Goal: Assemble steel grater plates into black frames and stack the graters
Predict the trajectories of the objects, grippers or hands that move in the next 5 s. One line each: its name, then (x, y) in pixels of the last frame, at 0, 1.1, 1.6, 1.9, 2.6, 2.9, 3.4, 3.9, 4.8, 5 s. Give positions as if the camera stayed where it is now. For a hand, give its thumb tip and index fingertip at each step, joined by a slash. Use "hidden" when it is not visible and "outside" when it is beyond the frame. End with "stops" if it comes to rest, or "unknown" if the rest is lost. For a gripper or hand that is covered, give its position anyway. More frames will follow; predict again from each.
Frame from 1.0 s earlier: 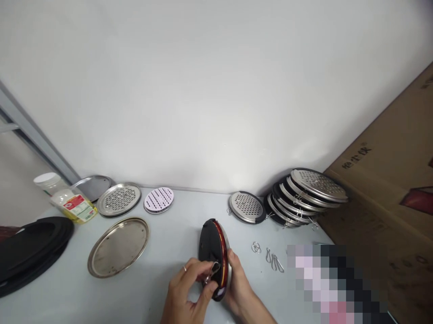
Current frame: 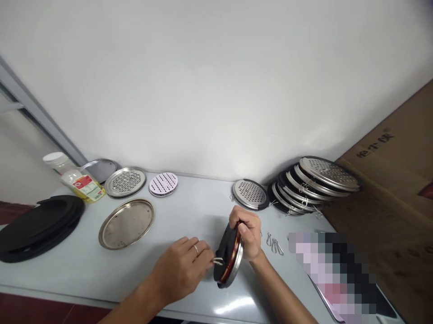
perforated steel grater plate: (236, 263) (240, 275) (243, 275) (243, 277) (235, 273) (235, 273) (228, 268) (229, 248) stops
round black frame: (225, 252) (235, 256) (235, 259) (233, 264) (229, 265) (227, 270) (247, 294) (249, 243) stops
metal wire clip: (217, 261) (226, 264) (227, 270) (227, 272) (225, 256) (220, 251) (194, 238) (207, 250) (214, 259) (214, 262)
left hand: (209, 259)/(210, 263) (215, 266)/(214, 286) (219, 282)/(215, 289) (230, 289)/(211, 294) (219, 263)/(206, 294) (223, 267)/(206, 278) (193, 247)/(186, 269) (200, 253)/(202, 258) (206, 269)/(210, 269) (204, 267)/(207, 274)
right hand: (238, 224)/(234, 234) (254, 237)/(246, 249) (257, 233)/(246, 248) (254, 234)/(244, 249) (247, 222)/(242, 243) (233, 221)/(234, 245) (209, 223)/(218, 234) (205, 249)/(207, 258) (215, 256)/(211, 260) (214, 262)/(209, 263)

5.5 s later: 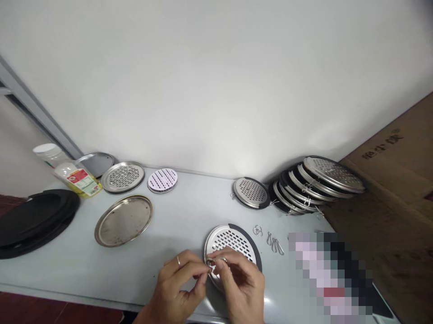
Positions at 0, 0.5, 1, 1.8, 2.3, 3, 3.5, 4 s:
metal wire clip: (217, 262) (219, 267) (212, 263) (214, 267) (242, 291) (300, 273) (280, 241) (277, 240)
small metal ring: hidden hidden hidden (207, 269) (237, 293) (294, 272) (261, 228) (260, 228)
left hand: (200, 268)/(209, 275) (201, 262)/(204, 273) (203, 260)/(208, 264) (206, 268)/(202, 286) (246, 291)/(227, 304) (312, 277)/(285, 281) (260, 224)/(262, 229) (219, 233)/(218, 228)
right hand: (218, 259)/(214, 263) (217, 268)/(212, 272) (222, 274)/(210, 269) (223, 272)/(211, 267) (255, 307)/(236, 292) (313, 313)/(306, 277) (281, 250)/(277, 253) (254, 256)/(254, 245)

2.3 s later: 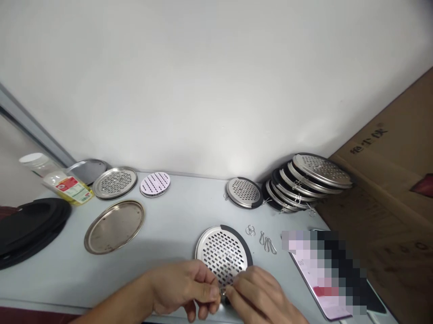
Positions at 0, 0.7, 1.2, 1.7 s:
metal wire clip: (226, 293) (286, 272) (271, 240) (268, 239)
small metal ring: (222, 295) (277, 272) (252, 228) (251, 228)
left hand: (229, 293)/(213, 307) (294, 276)/(270, 282) (252, 224)/(254, 229) (210, 235)/(210, 230)
right hand: (239, 309)/(221, 294) (299, 312)/(290, 276) (272, 249)/(269, 253) (245, 256)/(246, 245)

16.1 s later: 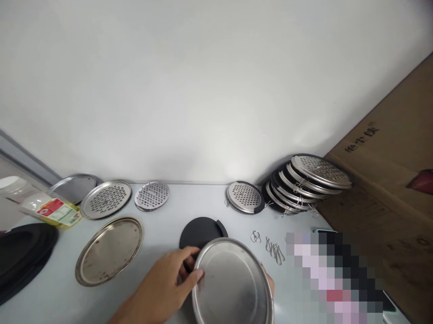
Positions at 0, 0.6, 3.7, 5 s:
round solid steel tray: (232, 286) (106, 250) (103, 252) (103, 252)
steel grater with black frame: (246, 197) (246, 197) (241, 196) (210, 290)
left hand: (199, 269)/(200, 251) (88, 248)/(81, 253) (105, 271)/(100, 261) (199, 277)/(203, 284)
right hand: (239, 271)/(235, 260) (238, 256)/(234, 244) (229, 206)/(240, 182) (218, 247)/(204, 240)

